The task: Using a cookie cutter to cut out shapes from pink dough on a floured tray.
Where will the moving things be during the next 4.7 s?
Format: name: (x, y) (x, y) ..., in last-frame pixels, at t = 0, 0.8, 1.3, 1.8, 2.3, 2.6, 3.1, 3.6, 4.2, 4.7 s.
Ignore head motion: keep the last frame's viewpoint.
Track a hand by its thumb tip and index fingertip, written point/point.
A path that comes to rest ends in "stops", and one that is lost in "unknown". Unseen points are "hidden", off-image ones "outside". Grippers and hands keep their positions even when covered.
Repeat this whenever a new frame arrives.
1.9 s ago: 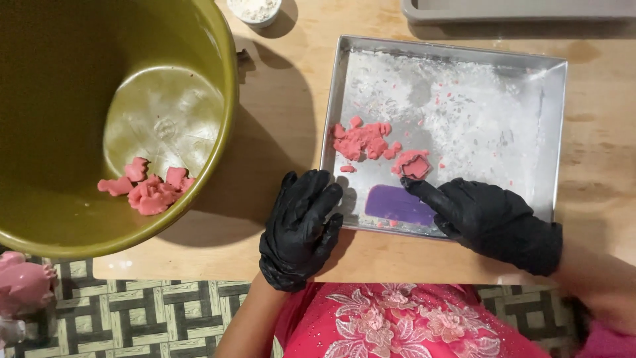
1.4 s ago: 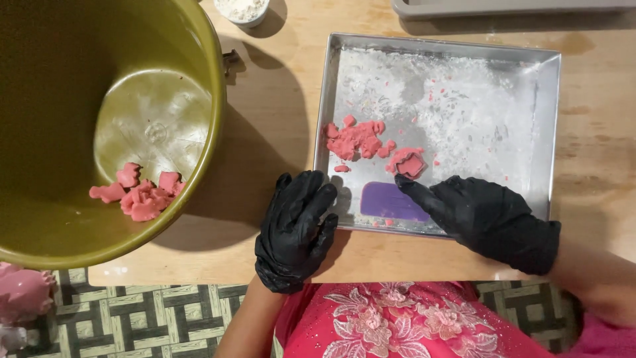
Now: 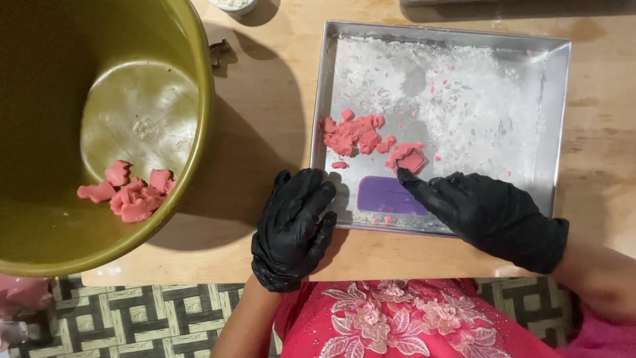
purple spatula: (403, 198) (427, 164) (425, 171) (420, 171) (420, 166) (412, 169) (423, 168) (415, 184) (426, 203) (426, 203)
left hand: (327, 215)/(327, 189) (365, 214)/(371, 186) (393, 210)/(402, 173) (391, 209)/(396, 171) (386, 203)/(393, 164) (386, 204)/(392, 159) (386, 203)/(389, 161) (388, 206)/(388, 160) stops
right hand: (451, 188)/(406, 179) (458, 184)/(432, 142) (453, 184)/(422, 163) (450, 189)/(417, 157) (453, 188)/(415, 149) (443, 189)/(407, 156) (456, 180)/(427, 159) (443, 206)/(417, 160) (440, 162)/(418, 122) (425, 171)/(411, 131)

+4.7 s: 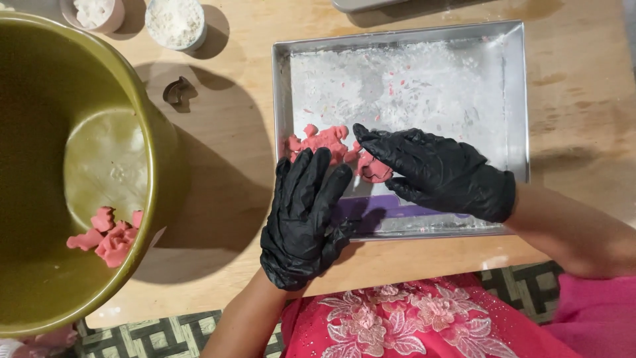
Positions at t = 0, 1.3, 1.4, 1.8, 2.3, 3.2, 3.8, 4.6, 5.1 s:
right hand: (388, 178)/(367, 141) (420, 162)/(370, 143) (416, 163)/(370, 140) (412, 165)/(374, 133) (411, 162)/(373, 136) (413, 168)/(371, 138) (412, 170)/(373, 137) (413, 164)/(380, 128) (406, 169)/(378, 134)

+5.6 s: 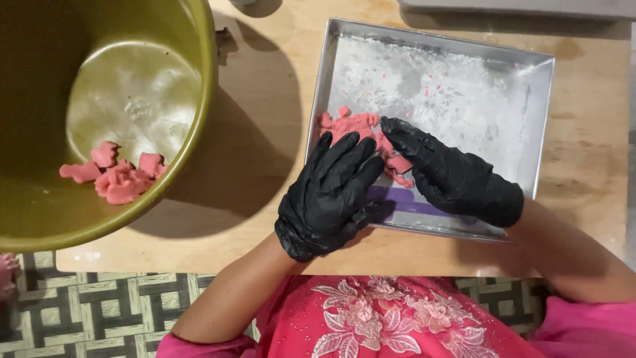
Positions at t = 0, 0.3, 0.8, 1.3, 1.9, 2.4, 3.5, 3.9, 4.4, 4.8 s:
left hand: (379, 205)/(382, 161) (379, 206)/(381, 169) (380, 211)/(380, 174) (380, 202)/(385, 172) (375, 203)/(385, 168) (372, 200)/(384, 170) (375, 202)/(384, 170) (377, 203)/(383, 170) (382, 202)/(384, 169) (383, 201)/(383, 163)
right hand: (414, 174)/(395, 135) (412, 170)/(392, 130) (404, 176)/(380, 135) (446, 154)/(427, 113) (456, 173)/(443, 139) (444, 174)/(423, 145) (420, 193)/(405, 149) (416, 197)/(396, 162) (422, 200)/(398, 168) (421, 204)/(395, 169)

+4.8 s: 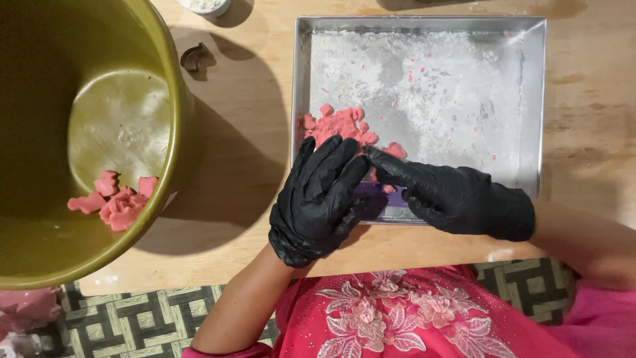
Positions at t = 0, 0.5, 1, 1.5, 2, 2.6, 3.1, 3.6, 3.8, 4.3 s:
left hand: (368, 199)/(363, 162) (360, 199)/(359, 158) (363, 196)/(361, 159) (364, 198)/(361, 160) (362, 197)/(360, 158) (349, 186)/(362, 159) (346, 189)/(361, 158) (355, 201)/(365, 160) stops
right hand: (415, 195)/(382, 164) (414, 175)/(384, 151) (404, 213)/(380, 169) (413, 217)/(387, 179) (413, 212)/(388, 163) (409, 214)/(383, 174) (393, 211)/(368, 161) (392, 176)/(371, 142) (397, 157)/(378, 133) (395, 170)/(375, 143)

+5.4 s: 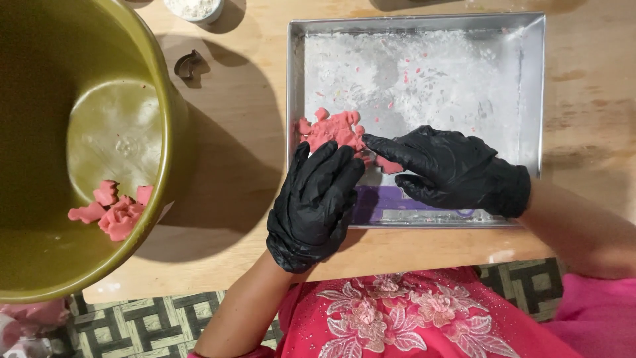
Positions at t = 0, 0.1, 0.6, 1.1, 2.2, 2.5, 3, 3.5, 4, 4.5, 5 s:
right hand: (391, 177)/(369, 143) (396, 176)/(373, 143) (407, 171)/(379, 141) (404, 165)/(371, 145) (406, 178)/(378, 155) (409, 186)/(380, 163) (402, 170)/(381, 141) (400, 191)/(370, 169) (394, 186)/(372, 159) (404, 177)/(369, 154) (394, 174)/(370, 150)

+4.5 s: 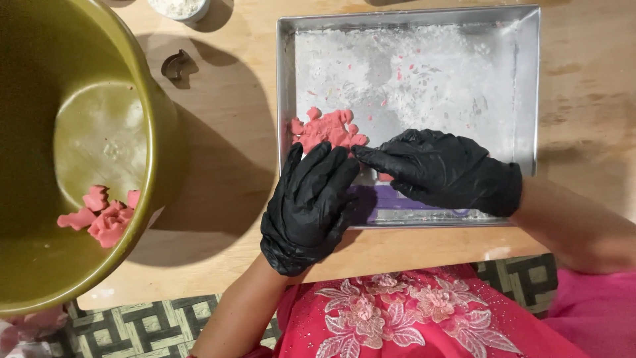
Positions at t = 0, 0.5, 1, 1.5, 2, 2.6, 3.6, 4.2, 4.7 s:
left hand: (346, 196)/(353, 161) (351, 197)/(355, 165) (348, 200)/(355, 166) (350, 199)/(356, 167) (348, 206)/(362, 166) stops
right hand: (399, 175)/(363, 152) (389, 172)/(364, 149) (382, 166)/(360, 143) (385, 174)/(361, 147) (382, 183)/(361, 147) (386, 175)/(361, 145) (392, 179)/(364, 149) (399, 183)/(371, 153) (395, 173)/(367, 148)

